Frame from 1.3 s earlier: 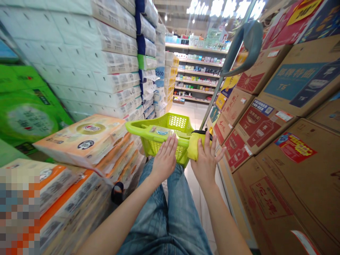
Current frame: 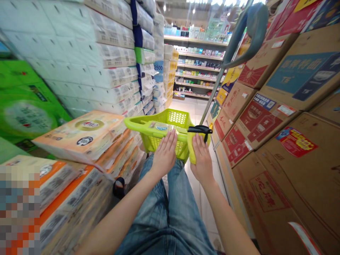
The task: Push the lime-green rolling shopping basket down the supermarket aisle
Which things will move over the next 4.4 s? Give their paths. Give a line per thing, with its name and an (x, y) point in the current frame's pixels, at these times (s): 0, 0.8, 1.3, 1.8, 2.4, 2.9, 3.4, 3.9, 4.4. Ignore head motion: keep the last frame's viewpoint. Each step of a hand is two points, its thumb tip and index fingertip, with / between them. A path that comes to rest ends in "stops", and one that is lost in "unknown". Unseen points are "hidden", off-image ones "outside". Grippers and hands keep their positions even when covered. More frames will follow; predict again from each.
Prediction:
yellow cleaning cloth with black trim: (197, 139) (199, 138) (205, 140) (199, 140) (202, 140) (189, 140) (185, 141) (202, 140) (204, 139)
right hand: (194, 157)/(193, 136) (191, 151)/(196, 133) (198, 152)/(202, 134) (194, 155)/(195, 136) (196, 151)/(199, 135) (184, 157)/(182, 136) (179, 158)/(180, 138) (193, 150)/(198, 133) (197, 150)/(200, 132)

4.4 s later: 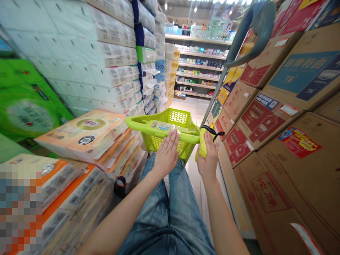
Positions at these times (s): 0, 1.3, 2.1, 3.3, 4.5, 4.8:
lime-green rolling shopping basket: (170, 128) (173, 129) (197, 123) (197, 132) (192, 130) (192, 129)
yellow cleaning cloth with black trim: (206, 140) (201, 133) (183, 118) (160, 119) (190, 122) (186, 63)
left hand: (176, 151)/(179, 133) (174, 144)/(179, 126) (177, 112)/(172, 108) (161, 107)/(161, 105) (164, 125)/(179, 124) (164, 125)/(178, 125)
right hand: (199, 150)/(202, 132) (197, 128)/(196, 127) (182, 120)/(179, 115) (157, 125)/(155, 111) (192, 117)/(190, 119) (186, 85)/(178, 77)

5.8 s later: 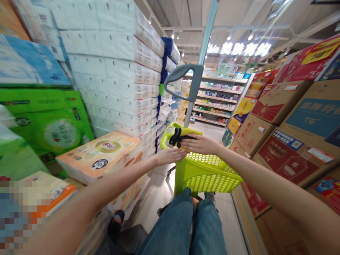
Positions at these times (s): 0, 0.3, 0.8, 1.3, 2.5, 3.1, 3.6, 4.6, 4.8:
yellow cleaning cloth with black trim: (184, 137) (191, 109) (191, 110) (187, 125) (187, 109) (189, 108) (186, 114) (183, 133) (191, 100)
right hand: (189, 148)/(180, 146) (197, 122)/(185, 119) (199, 124)/(186, 122) (195, 137)/(183, 136) (194, 124)/(181, 121) (195, 122)/(183, 118) (195, 126)/(183, 125) (190, 144)/(180, 143) (196, 116)/(184, 111)

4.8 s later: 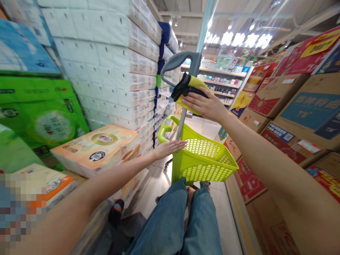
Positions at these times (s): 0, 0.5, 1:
yellow cleaning cloth with black trim: (189, 91) (184, 108) (184, 113)
right hand: (194, 108)/(182, 102) (192, 121)/(179, 119) (191, 126)/(179, 124)

